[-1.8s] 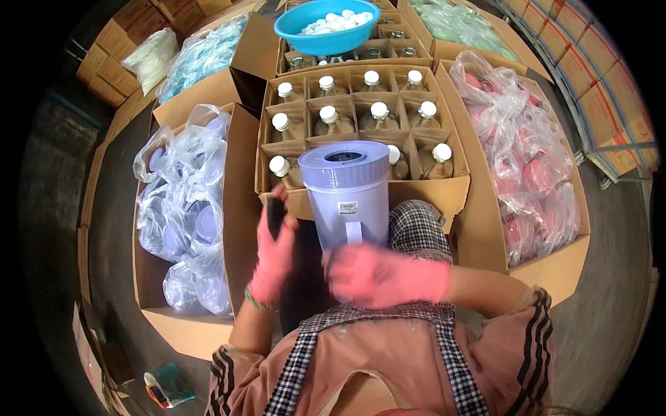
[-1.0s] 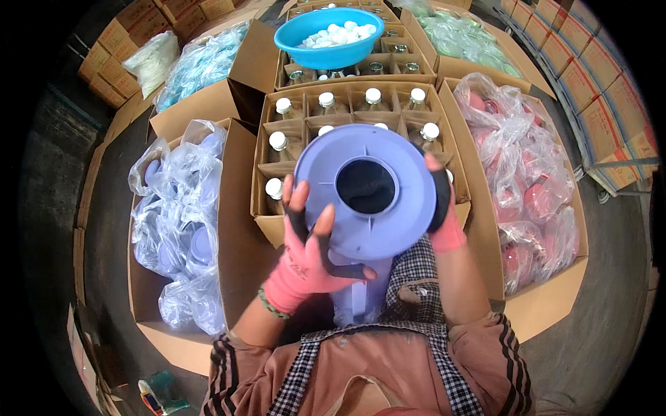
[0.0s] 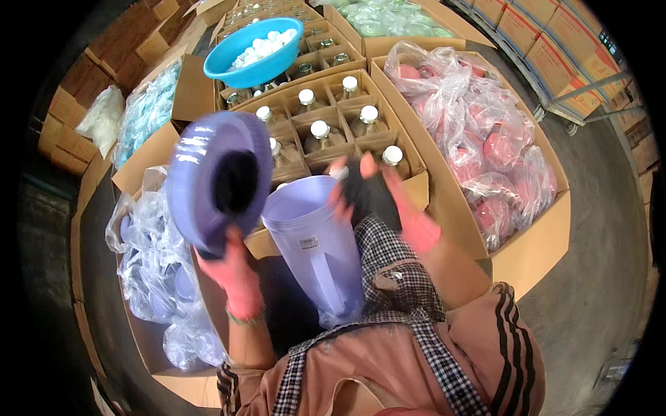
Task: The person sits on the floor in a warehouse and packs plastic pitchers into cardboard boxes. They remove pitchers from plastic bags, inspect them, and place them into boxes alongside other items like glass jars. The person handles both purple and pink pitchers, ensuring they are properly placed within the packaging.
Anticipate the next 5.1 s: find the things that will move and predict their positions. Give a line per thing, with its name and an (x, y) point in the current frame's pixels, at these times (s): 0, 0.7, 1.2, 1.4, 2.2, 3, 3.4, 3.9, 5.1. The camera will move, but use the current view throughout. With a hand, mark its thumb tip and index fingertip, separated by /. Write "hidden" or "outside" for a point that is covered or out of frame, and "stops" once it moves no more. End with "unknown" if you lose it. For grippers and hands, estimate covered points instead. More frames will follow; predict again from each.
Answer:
purple plastic pitcher body: (317, 250) (317, 250) (317, 250) (317, 250) (323, 250) (328, 276) (323, 261) (324, 265) (313, 246)
round purple screw-on base cap: (221, 179) (240, 179) (222, 186) (217, 191) (224, 196) (245, 256) (281, 175) (311, 211) (293, 187)
silver glass vacuum liner: (390, 164) (395, 173) (406, 117) (387, 74) (305, 153) (315, 236) (316, 225) hidden hidden
left hand: (230, 226)/(212, 215) (227, 204)/(237, 191) (226, 211)/(227, 198) (223, 207)/(228, 190) (231, 181)/(252, 177) (251, 231)/(270, 221) (240, 188)/(235, 169) (304, 265)/(270, 203) (245, 203)/(257, 189)
right hand: (370, 154)/(336, 171) (383, 171)/(390, 150) (414, 67)/(431, 49) (480, 35)/(474, 54) (341, 137)/(330, 131) (329, 244)/(323, 220) (345, 133)/(320, 147) (346, 217)/(338, 180) (335, 152)/(317, 158)

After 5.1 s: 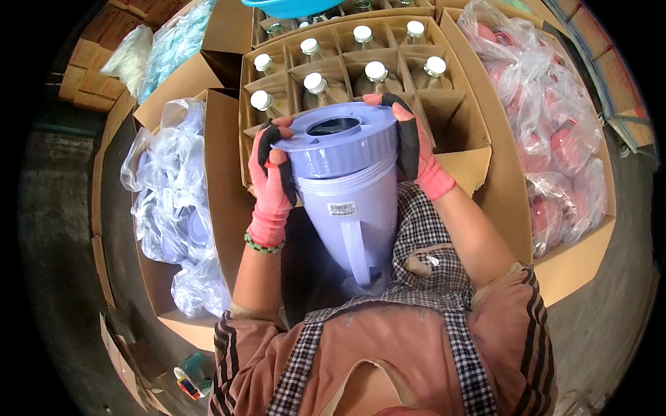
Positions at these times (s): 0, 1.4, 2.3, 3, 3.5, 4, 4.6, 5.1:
purple plastic pitcher body: (352, 218) (355, 229) (339, 234) (335, 238) (335, 239) (336, 246) (344, 254) (335, 245)
round purple screw-on base cap: (336, 137) (333, 153) (316, 160) (316, 163) (325, 163) (322, 170) (353, 195) (335, 181)
left hand: (271, 153)/(289, 134) (310, 217)/(284, 152) (248, 154)/(276, 143) (258, 151)/(272, 132) (267, 148)/(281, 127) (260, 156)/(274, 134) (304, 144)/(339, 144) (294, 138)/(328, 137)
right hand: (395, 101)/(370, 105) (383, 197)/(375, 138) (368, 130)/(356, 112) (372, 133)/(359, 118) (375, 132)/(366, 124) (379, 116)/(363, 117) (350, 199)/(348, 176) (317, 174)/(335, 166)

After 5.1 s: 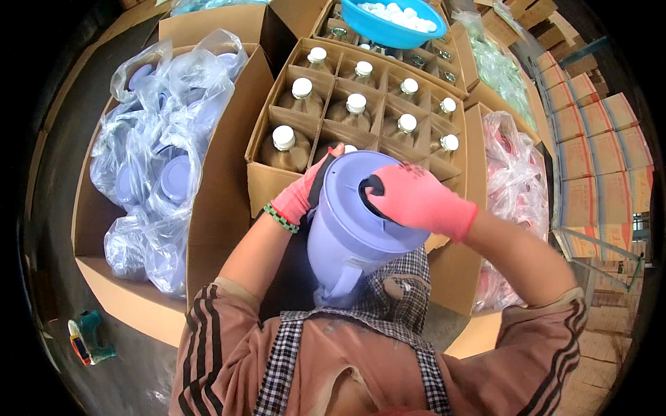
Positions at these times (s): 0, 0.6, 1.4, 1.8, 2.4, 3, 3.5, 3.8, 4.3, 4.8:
purple plastic pitcher body: (341, 255) (368, 242) (473, 260) (340, 277) (384, 270) (384, 270) (384, 270) (384, 270) (384, 270) (353, 248)
round purple screw-on base cap: (375, 201) (402, 189) (571, 245) (341, 206) hidden hidden (441, 225) (441, 225) (441, 225) (393, 202)
clear plastic bag: (348, 305) (348, 305) (334, 216) (184, 126) (509, 277) (606, 241) (570, 218) (462, 138) (444, 171) (414, 187)
left hand: (340, 144)/(367, 159) (334, 160)/(339, 158) (266, 206)/(268, 202) (194, 194)/(185, 177) (315, 292)/(342, 320) (426, 191)/(413, 138) (426, 168)/(420, 145) (297, 70)/(299, 70) (304, 153)/(308, 146) (289, 255)/(297, 247)
right hand: (374, 189)/(384, 189) (360, 284)/(353, 280) (489, 309)/(476, 313) (351, 307)/(348, 291) (481, 240)/(457, 218) (418, 231)/(417, 207) (499, 204)/(514, 191) (438, 194)/(438, 180) (429, 230)/(427, 212) (349, 288)/(356, 273)

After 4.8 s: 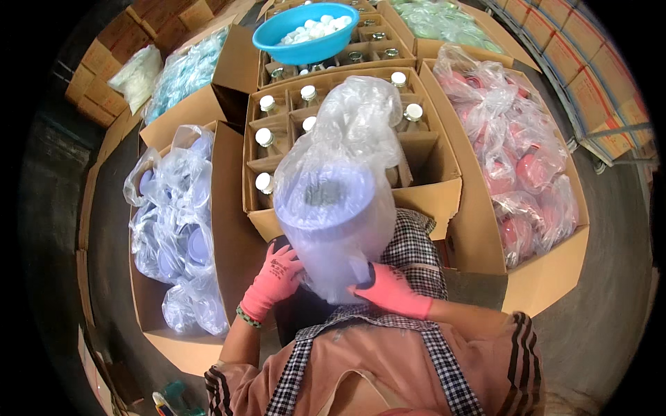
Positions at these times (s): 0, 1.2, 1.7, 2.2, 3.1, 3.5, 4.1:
purple plastic pitcher body: (335, 250) (388, 178) (408, 191) (404, 188) (430, 194) (412, 197) (427, 195)
round purple screw-on base cap: (326, 198) (452, 91) (486, 149) (493, 155) (521, 218) (489, 224) (493, 217)
clear plastic bag: (338, 177) (372, 159) (397, 175) (394, 168) (427, 190) (414, 202) (419, 203)
left hand: (300, 275)/(305, 266) (317, 258)/(299, 222) (298, 241)/(316, 234) (312, 245)/(346, 245) (367, 238)/(379, 233) (358, 236)/(362, 231) (371, 237)/(370, 218)
right hand: (354, 286)/(363, 271) (409, 234)/(431, 204) (402, 254)/(420, 224) (377, 245)/(397, 223) (385, 276)/(397, 242) (568, 212)/(571, 206) (552, 209)/(555, 207)

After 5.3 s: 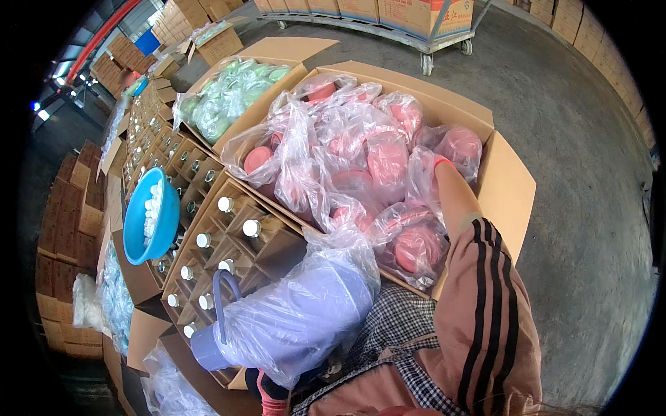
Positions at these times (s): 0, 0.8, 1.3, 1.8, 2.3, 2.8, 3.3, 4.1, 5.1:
purple plastic pitcher body: (286, 317) (260, 315) (363, 84) (458, 144) (450, 148) (454, 155) (454, 155) hidden hidden
round purple screw-on base cap: (349, 283) (325, 271) (475, 93) hidden hidden hidden hidden hidden hidden
clear plastic bag: (304, 307) (276, 301) (403, 94) (455, 173) (446, 171) stops
pink plastic pitcher: (456, 151) (545, 133) (599, 234) (577, 271) (550, 268) (547, 252) (619, 224) (173, 367) (244, 357)
clear plastic bag: (450, 149) (555, 141) (605, 242) (581, 277) (557, 272) (553, 256) (631, 242) (176, 361) (252, 325)
pink cup lid: (462, 145) (567, 116) (599, 233) (582, 273) (548, 271) (544, 251) (580, 179) (144, 341) (208, 359)
left hand: (282, 364)/(279, 357) (261, 363)/(255, 356) (322, 141)/(330, 136) (439, 163)/(428, 153) (430, 169)/(417, 153) (353, 307)/(348, 283) (299, 377)/(266, 343) (260, 377)/(237, 356) (257, 407)/(238, 395)
right hand: (415, 160)/(415, 165) (618, 160)/(611, 147) (621, 279)/(627, 267) (599, 307)/(610, 297) (569, 297)/(587, 283) (577, 274)/(589, 258) unknown

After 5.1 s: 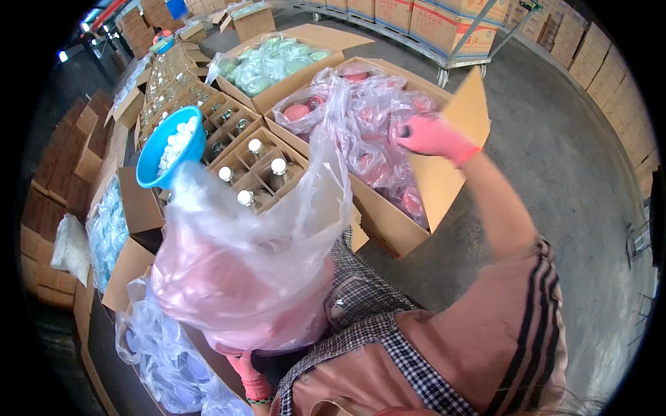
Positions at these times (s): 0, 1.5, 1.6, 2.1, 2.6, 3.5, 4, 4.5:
pink plastic pitcher: (245, 286) (219, 319) (222, 315) (225, 320) (252, 292) (240, 282) (271, 280) (283, 296)
clear plastic bag: (260, 255) (203, 279) (207, 273) (206, 281) (238, 240) (246, 290) (269, 307) (281, 315)
pink cup lid: (208, 281) (167, 320) (172, 314) (184, 329) (221, 232) (190, 191) (242, 177) (223, 208)
left hand: (246, 347)/(225, 336) (235, 348)/(231, 342) (235, 349)/(231, 342) (239, 364)/(237, 357) (263, 346)/(252, 339) (251, 326)/(224, 320) (296, 345)/(264, 335) (305, 350)/(259, 331)
right hand: (401, 139)/(415, 135) (479, 143)/(483, 131) (479, 144)/(475, 131) (469, 136)/(477, 132) (293, 277)/(276, 222) (306, 322)/(281, 267) (285, 225)/(265, 182) (332, 268)/(320, 214)

